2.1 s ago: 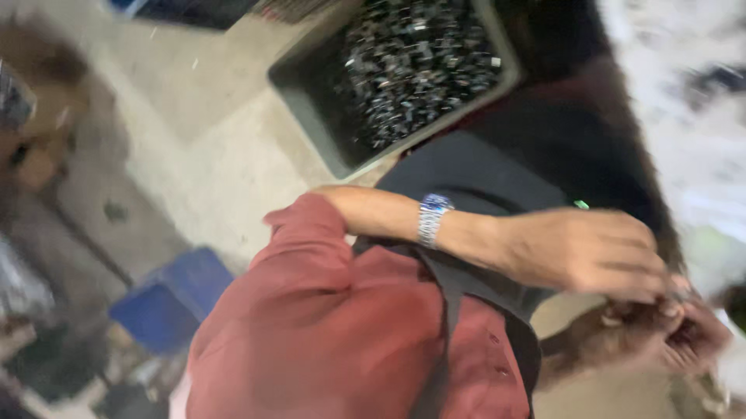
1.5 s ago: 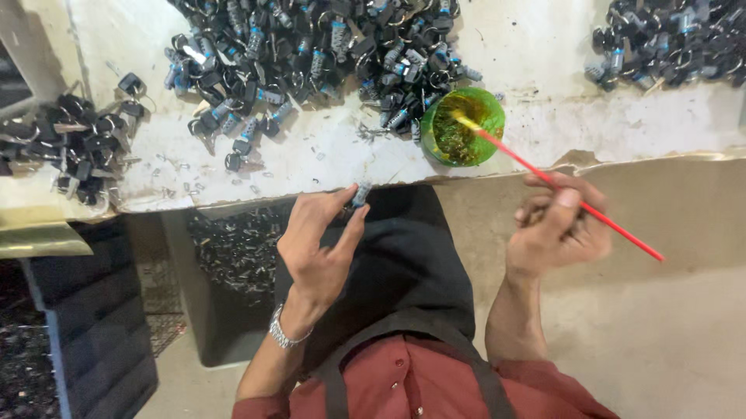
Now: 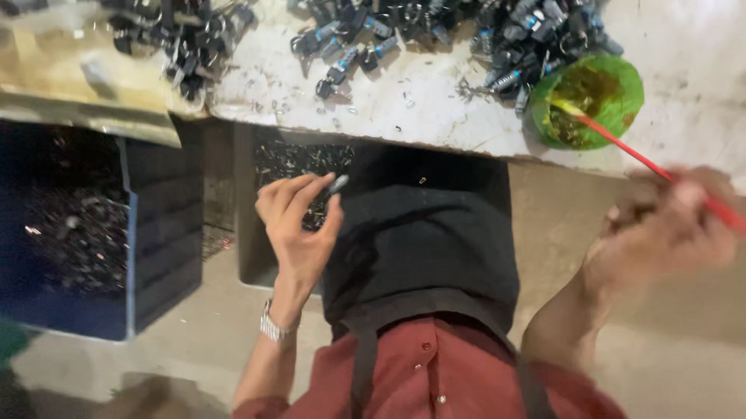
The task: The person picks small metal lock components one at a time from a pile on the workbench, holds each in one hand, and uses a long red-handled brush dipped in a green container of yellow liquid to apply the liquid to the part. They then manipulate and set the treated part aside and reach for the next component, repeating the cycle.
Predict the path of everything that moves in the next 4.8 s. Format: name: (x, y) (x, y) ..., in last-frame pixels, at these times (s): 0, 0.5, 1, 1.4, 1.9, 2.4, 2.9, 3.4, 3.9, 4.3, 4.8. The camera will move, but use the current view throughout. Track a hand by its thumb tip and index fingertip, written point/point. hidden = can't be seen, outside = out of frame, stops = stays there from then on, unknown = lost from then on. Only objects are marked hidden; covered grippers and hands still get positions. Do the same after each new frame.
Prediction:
red-handled brush: (653, 166) (675, 178) (675, 178) (675, 178) (675, 178) (675, 178) (621, 202) (595, 222) (640, 167) (653, 180) (653, 180)
lock cylinder with black key: (377, 52) (377, 61) (372, 123) (419, 164) (454, 188) (452, 195) (448, 176) (453, 177) hidden hidden hidden
lock cylinder with black key: (335, 74) (335, 74) (335, 74) (335, 74) (335, 74) (335, 74) (335, 74) (335, 74) (335, 74) (344, 81) (375, 137)
left hand: (336, 195)/(329, 174) (379, 79)/(367, 52) (382, 135)/(369, 109) (425, 175)/(411, 146) (451, 204)/(443, 179) (453, 205)/(450, 183) (451, 189)/(443, 164) (457, 190)/(448, 164) (330, 206)/(326, 180) (352, 85)/(335, 68) (378, 150)/(363, 121)
right hand: (690, 190)/(670, 177) (452, 146)/(497, 101) (447, 160)/(491, 99) (474, 163)/(478, 154) (471, 182)/(480, 177) (572, 172)/(577, 173) (675, 221)/(645, 205) (625, 243)/(607, 230) (675, 186)/(657, 173) (453, 162)/(461, 138) (456, 122)/(454, 111)

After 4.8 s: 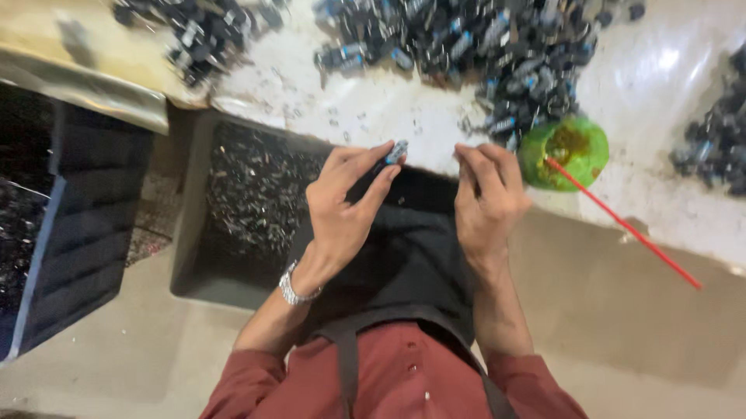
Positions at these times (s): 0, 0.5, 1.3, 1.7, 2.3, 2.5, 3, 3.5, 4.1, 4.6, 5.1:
red-handled brush: (624, 222) (624, 222) (624, 222) (624, 222) (624, 222) (624, 222) (617, 237) (600, 240) (598, 239) (596, 204) (620, 218)
lock cylinder with black key: (392, 157) (411, 173) (430, 195) (437, 175) (462, 211) (460, 213) (449, 197) (470, 196) (469, 194) hidden hidden
left hand: (394, 170)/(387, 140) (411, 182)/(427, 160) (452, 205)/(446, 190) (439, 196)/(443, 148) (454, 222)/(461, 201) (457, 224)/(460, 198) (448, 208)/(454, 181) (470, 206)/(470, 182) (472, 202)/(473, 177) (307, 182)/(304, 160) (379, 78)/(385, 56)
right hand: (461, 155)/(463, 146) (461, 171)/(462, 162) (454, 203)/(460, 206) (474, 198)/(482, 196) (465, 216)/(479, 213) (538, 209)/(534, 214) (620, 232)/(601, 222) (642, 266)/(610, 251) (641, 270)/(616, 251) (600, 208)/(584, 208) (424, 154)/(442, 118)

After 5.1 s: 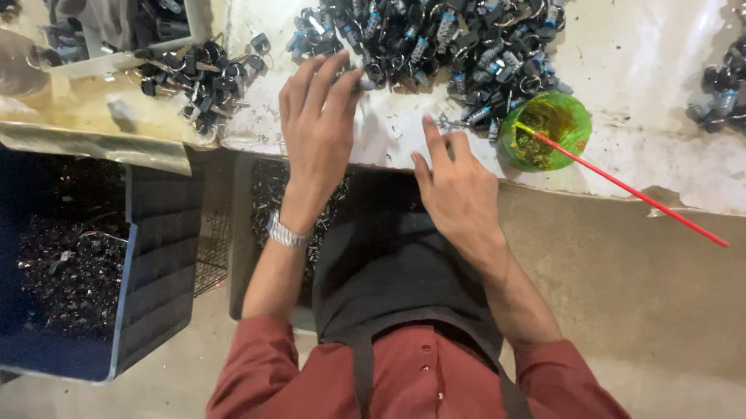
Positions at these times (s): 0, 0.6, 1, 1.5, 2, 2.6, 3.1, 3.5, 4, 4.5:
red-handled brush: (621, 185) (621, 185) (621, 185) (623, 186) (585, 217) (594, 175) (618, 188) stops
lock cylinder with black key: (362, 79) (430, 186) (453, 199) (446, 196) (463, 190) hidden hidden hidden hidden hidden
lock cylinder with black key: (326, 90) (326, 90) (326, 90) (326, 90) (326, 90) (326, 90) (337, 116) (332, 140) (379, 165) (411, 199)
left hand: (354, 92)/(353, 71) (426, 200)/(417, 177) (445, 209)/(437, 190) (444, 208)/(435, 186) (459, 201)/(452, 177) (354, 185)/(347, 170) (340, 125)/(330, 113) (347, 147)/(332, 133) (393, 173)/(398, 153) (439, 197)/(435, 178)
right hand: (414, 155)/(424, 117) (469, 187)/(468, 174) (468, 199)/(476, 193) (637, 200)/(643, 186) (645, 238)/(615, 228) (596, 187)/(590, 184) (398, 166)/(396, 128) (441, 153)/(440, 141) (447, 160)/(444, 151) (463, 189)/(463, 181)

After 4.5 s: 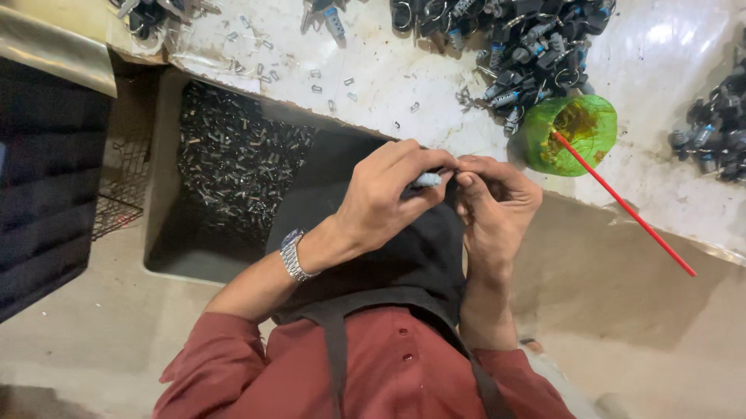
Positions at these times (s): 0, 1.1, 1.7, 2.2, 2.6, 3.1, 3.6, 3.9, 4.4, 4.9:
red-handled brush: (625, 205) (625, 205) (625, 205) (625, 205) (656, 232) (556, 211) (594, 179) (627, 204) stops
lock cylinder with black key: (424, 180) (430, 121) (457, 190) (456, 198) (464, 175) (471, 179) hidden hidden hidden hidden
lock cylinder with black key: (331, 20) (331, 20) (331, 20) (331, 20) (331, 20) (331, 20) (331, 20) (328, 13) (395, 142) (450, 180)
left hand: (444, 180)/(450, 160) (427, 133)/(431, 91) (441, 201)/(457, 172) (445, 202)/(457, 176) (449, 182)/(459, 155) (464, 190)/(465, 162) (331, 162)/(335, 122) (318, 23)/(336, 5) (404, 153)/(397, 126) (442, 194)/(445, 175)
right hand: (464, 174)/(467, 165) (469, 198)/(473, 193) (458, 190)/(471, 189) (466, 189)/(481, 191) (668, 250)/(654, 238) (589, 233)/(567, 221) (594, 194)/(573, 187) (476, 187)/(483, 178) (443, 159)/(452, 149) (458, 185)/(470, 182)

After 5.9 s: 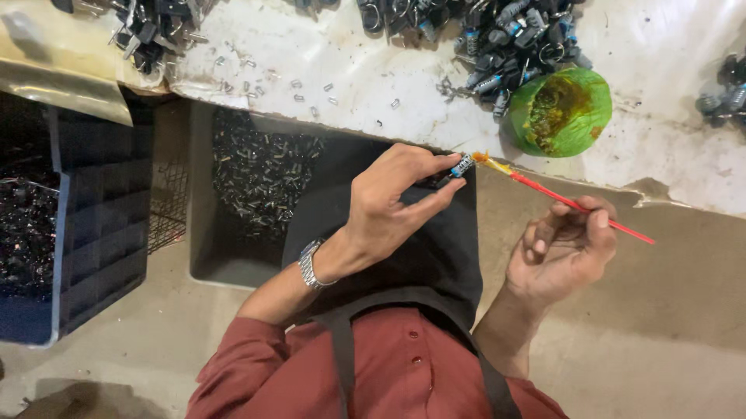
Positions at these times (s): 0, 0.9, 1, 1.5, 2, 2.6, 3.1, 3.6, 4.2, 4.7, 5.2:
red-handled brush: (564, 199) (627, 184) (627, 184) (627, 184) (627, 184) (627, 184) (627, 184) (627, 184) (686, 220) (568, 205) (601, 164)
bunch of lock cylinders with keys: hidden outside outside (339, 43) (334, 35) stops
lock cylinder with black key: hidden hidden hidden hidden (296, 51) (402, 158) (429, 188) (423, 187) (439, 174) (452, 172) hidden
left hand: (455, 183)/(451, 153) (307, 4)/outside (324, 11)/outside (313, 74)/(313, 24) (301, 57)/(295, 35) (405, 169)/(417, 138) (415, 179)/(427, 190) (413, 185)/(425, 180) (426, 166)/(439, 175) (436, 161)/(451, 177) (287, 156)/(285, 147)
right hand: (612, 219)/(591, 207) (531, 176)/(525, 177) (480, 172)/(480, 165) (426, 122)/(434, 93) (439, 126)/(442, 110) (446, 179)/(455, 171) (446, 186)/(458, 182) (570, 181)/(574, 176) (732, 246)/(679, 229) (627, 224)/(594, 217) (595, 181)/(592, 174)

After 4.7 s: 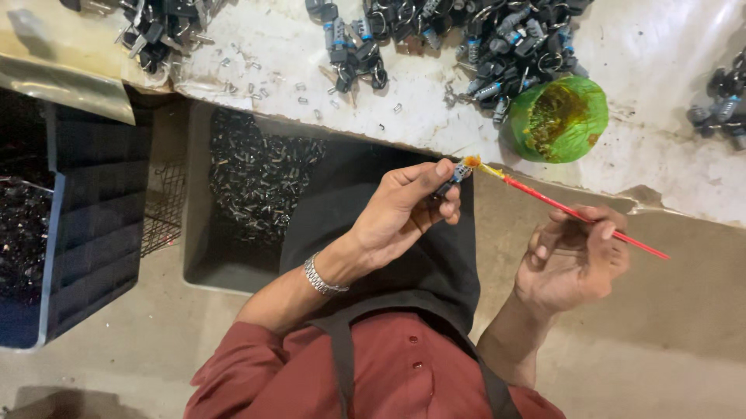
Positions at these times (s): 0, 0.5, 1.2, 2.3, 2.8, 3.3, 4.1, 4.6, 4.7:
red-handled brush: (567, 209) (599, 169) (621, 190) stops
lock cylinder with black key: hidden hidden (297, 56) (290, 174) hidden hidden hidden hidden hidden
lock cylinder with black key: hidden hidden hidden hidden hidden hidden (378, 121) (433, 154) (435, 155)
left hand: (438, 165)/(452, 182) (291, 158)/(288, 150) (301, 75)/(286, 43) (283, 178)/(287, 155) (359, 93)/(353, 72) (243, 6)/outside (373, 134)/(388, 106) (408, 161)/(424, 159) (409, 169)/(424, 168)
right hand: (622, 230)/(590, 223) (590, 187)/(587, 181) (453, 151)/(466, 128) (478, 189)/(489, 185) (469, 193)/(476, 186) (437, 180)/(441, 171) (457, 150)/(459, 147) (454, 155)/(458, 153) (455, 157)/(459, 154)

